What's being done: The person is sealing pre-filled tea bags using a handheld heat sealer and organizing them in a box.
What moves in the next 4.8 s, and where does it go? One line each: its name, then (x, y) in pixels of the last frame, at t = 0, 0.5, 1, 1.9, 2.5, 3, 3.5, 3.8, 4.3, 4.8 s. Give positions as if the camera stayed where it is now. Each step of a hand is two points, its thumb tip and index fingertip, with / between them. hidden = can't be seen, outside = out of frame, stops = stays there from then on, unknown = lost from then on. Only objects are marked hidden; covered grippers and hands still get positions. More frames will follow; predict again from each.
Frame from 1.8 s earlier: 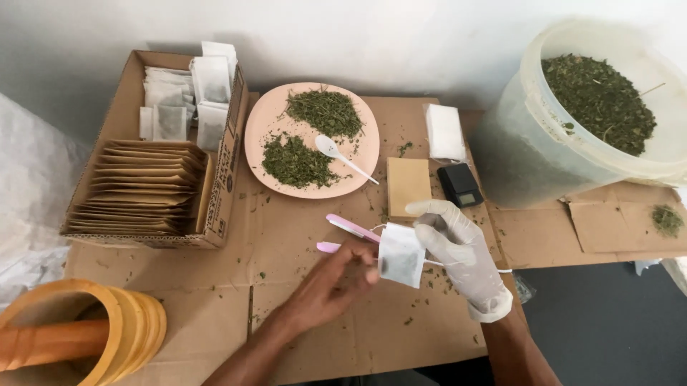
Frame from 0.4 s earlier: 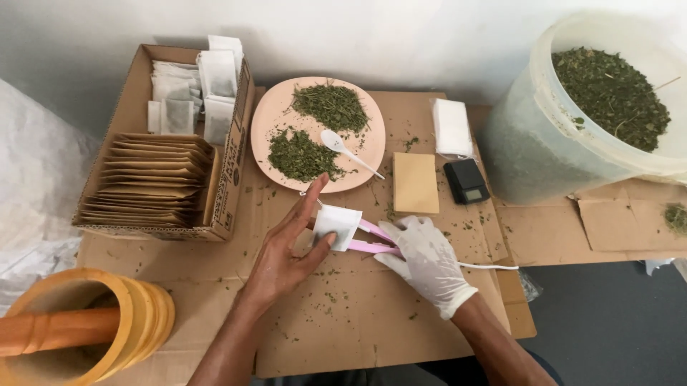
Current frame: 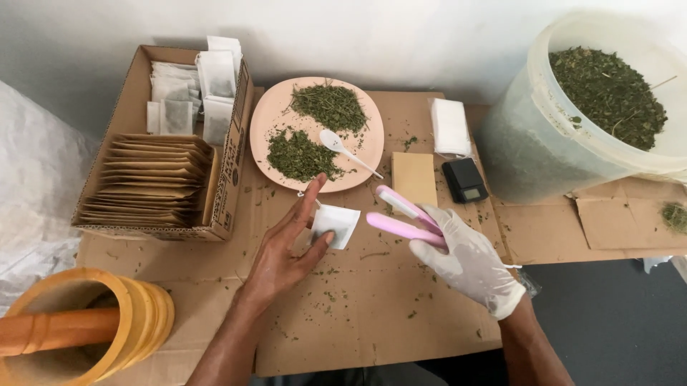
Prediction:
white filled tea bag: (335, 226) (351, 245) (353, 249) (348, 246) (347, 245) (347, 247) (346, 251) (343, 246) stops
pink handheld heat sealer: (410, 221) (384, 241) (381, 241) (377, 242) (376, 243) (374, 245) (375, 241) (372, 237) stops
left hand: (329, 235)/(315, 179) (352, 254)/(347, 198) (354, 255)/(353, 202) (352, 251)/(344, 195) (355, 254)/(342, 193) (353, 254)/(340, 193) (354, 251)/(341, 192) (352, 249)/(337, 190) (349, 243)/(330, 185) (350, 242)/(329, 184)
right hand: (408, 244)/(416, 205) (385, 257)/(386, 228) (385, 255)/(385, 233) (378, 256)/(382, 232) (377, 253)/(376, 236) (377, 253)/(372, 238) (375, 253)/(375, 233) (373, 250)/(377, 225) (370, 247)/(375, 222) (371, 245)/(374, 220)

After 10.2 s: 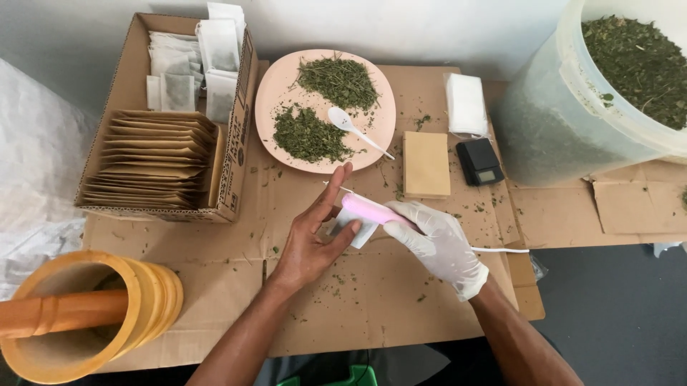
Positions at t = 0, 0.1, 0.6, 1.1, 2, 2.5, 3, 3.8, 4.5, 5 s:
white filled tea bag: (355, 227) (354, 228) (355, 227) (345, 209) (327, 199) (324, 203) (329, 205) (344, 218) (343, 222) (370, 195)
pink handheld heat sealer: (383, 214) (382, 215) (383, 214) (407, 198) (383, 233) stops
brown kraft paper sachet: (426, 163) (426, 163) (426, 163) (426, 163) (426, 163) (426, 163) (432, 154) (346, 237) (339, 244) (327, 224)
left hand: (359, 226)/(340, 167) (359, 225)/(339, 167) (358, 225)/(339, 167) (342, 217)/(316, 158) (324, 203)/(289, 146) (321, 204)/(285, 149) (325, 208)/(294, 150) (343, 220)/(329, 153) (345, 228)/(340, 167) (336, 222)/(281, 145)
right hand: (385, 223)/(383, 204) (383, 223)/(385, 203) (381, 223)/(384, 201) (398, 207)/(401, 184) (382, 225)/(392, 192) (433, 201)/(430, 178) (460, 159)/(454, 155) (371, 210)/(365, 194) (353, 215)/(354, 206) (377, 190)/(371, 166)

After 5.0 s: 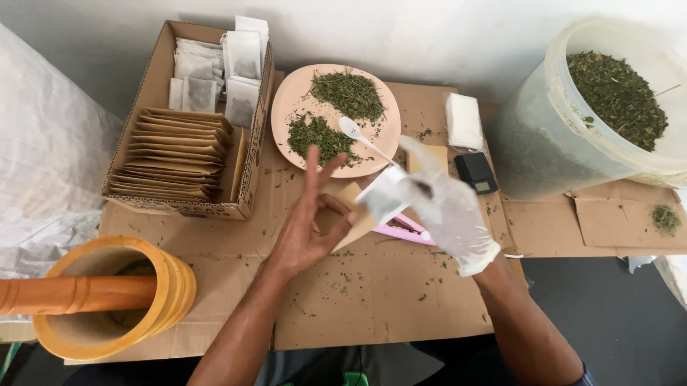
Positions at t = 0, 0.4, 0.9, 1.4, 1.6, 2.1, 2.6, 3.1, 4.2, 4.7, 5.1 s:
white filled tea bag: (384, 194) (392, 203) hidden hidden hidden (390, 229) (395, 234) (396, 237) hidden (392, 235) hidden
brown kraft paper sachet: (349, 218) (351, 221) (365, 205) (375, 208) (374, 209) (372, 213) (374, 215) (374, 219) (383, 205) (384, 205) (377, 209)
left hand: (353, 218)/(309, 145) (343, 214)/(301, 139) (360, 202)/(355, 135) (378, 233)/(392, 192) (379, 234)/(391, 195) (377, 236)/(392, 194) (372, 246)/(398, 186) (368, 241)/(393, 186) (369, 226)/(331, 140) (341, 188)/(347, 171) (335, 192)/(345, 192)
right hand: (392, 190)/(386, 169) (394, 199)/(386, 191) (382, 210)/(379, 201) (364, 203)/(369, 208) (377, 205)/(387, 216) (382, 208)/(386, 216) (379, 222)/(384, 222) (381, 222)/(384, 215) (394, 224)/(381, 206) (394, 226)/(382, 210) (394, 227)/(383, 211)

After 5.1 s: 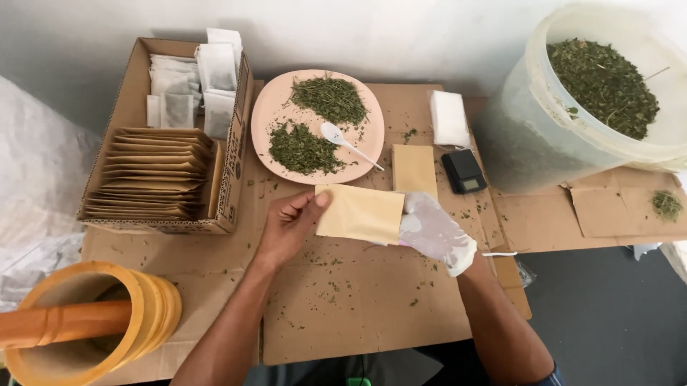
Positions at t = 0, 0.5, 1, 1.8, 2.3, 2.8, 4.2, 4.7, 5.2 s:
white filled tea bag: hidden hidden hidden (409, 199) (388, 200) (380, 192) (365, 203) stops
brown kraft paper sachet: (360, 214) (362, 223) (362, 218) (348, 214) (354, 218) (348, 213) (340, 203) stops
left hand: (316, 200)/(327, 199) (326, 201)/(340, 202) (350, 231)/(314, 157) (361, 242)/(348, 184) (369, 249)/(354, 187) (370, 245)/(344, 181) (353, 222)/(333, 174) (354, 225)/(337, 181) (358, 226)/(338, 183)
right hand: (375, 233)/(365, 217) (375, 237)/(368, 223) (380, 232)/(369, 216) (419, 185)/(417, 185) (397, 205)/(399, 196) (372, 199)/(378, 155) (367, 210)/(367, 207) (355, 218)/(336, 209) (354, 215)/(341, 221)

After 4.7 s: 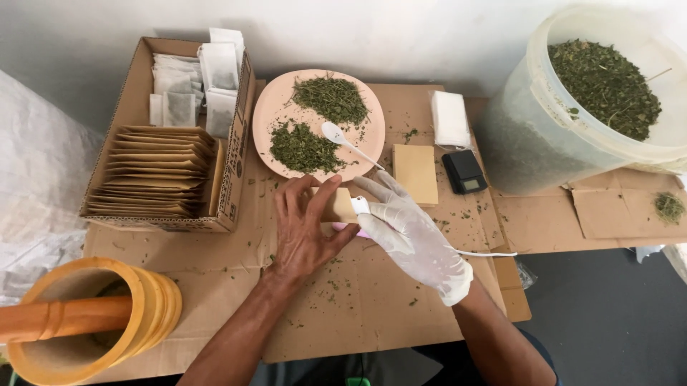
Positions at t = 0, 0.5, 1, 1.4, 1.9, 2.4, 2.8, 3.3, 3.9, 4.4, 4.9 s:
white filled tea bag: (360, 205) (365, 204) (383, 195) hidden hidden hidden hidden hidden hidden hidden hidden
brown kraft paper sachet: (338, 206) (340, 207) (341, 205) (344, 208) (346, 215) (350, 215) (352, 217) (353, 223) (351, 206) (332, 196) (354, 218)
left hand: (355, 225)/(338, 180) (358, 225)/(339, 183) (358, 224)/(312, 175) (305, 178)/(337, 211) (317, 190)/(347, 219) (315, 192)/(315, 238) (315, 200)/(348, 186) (341, 218)/(356, 204) (348, 213)/(352, 199) (329, 205)/(326, 186) (353, 232)/(352, 211)
right hand: (355, 217)/(337, 208) (354, 214)/(342, 220) (355, 217)/(353, 205) (347, 227)/(339, 201) (350, 230)/(340, 206) (346, 237)/(339, 198) (346, 232)/(343, 188) (350, 244)/(351, 192) (346, 222)/(338, 202) (377, 191)/(393, 156) (358, 224)/(364, 213)

